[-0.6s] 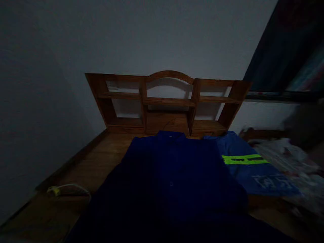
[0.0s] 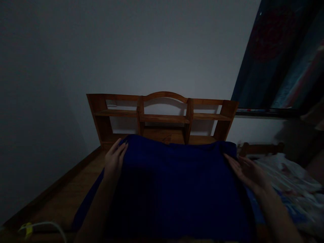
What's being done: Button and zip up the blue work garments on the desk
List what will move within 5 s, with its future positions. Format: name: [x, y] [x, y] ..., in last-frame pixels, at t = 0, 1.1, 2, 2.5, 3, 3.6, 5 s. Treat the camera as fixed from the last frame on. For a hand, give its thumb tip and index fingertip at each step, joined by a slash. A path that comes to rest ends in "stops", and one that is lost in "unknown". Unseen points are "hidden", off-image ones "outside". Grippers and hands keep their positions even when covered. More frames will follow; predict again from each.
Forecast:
dark blue work jacket: [172, 186] [169, 184] [169, 189] [170, 185] [169, 186] [177, 188] [177, 197]
left hand: [125, 146]/[123, 141] [162, 156]/[166, 150] [157, 159]/[162, 156] [155, 149]/[153, 149] [134, 149]/[131, 150] [150, 156]/[148, 149] [166, 166]/[163, 156]
right hand: [233, 157]/[228, 154] [216, 167]/[208, 158] [217, 177]/[213, 164] [214, 174]/[213, 166] [207, 150]/[209, 152] unknown

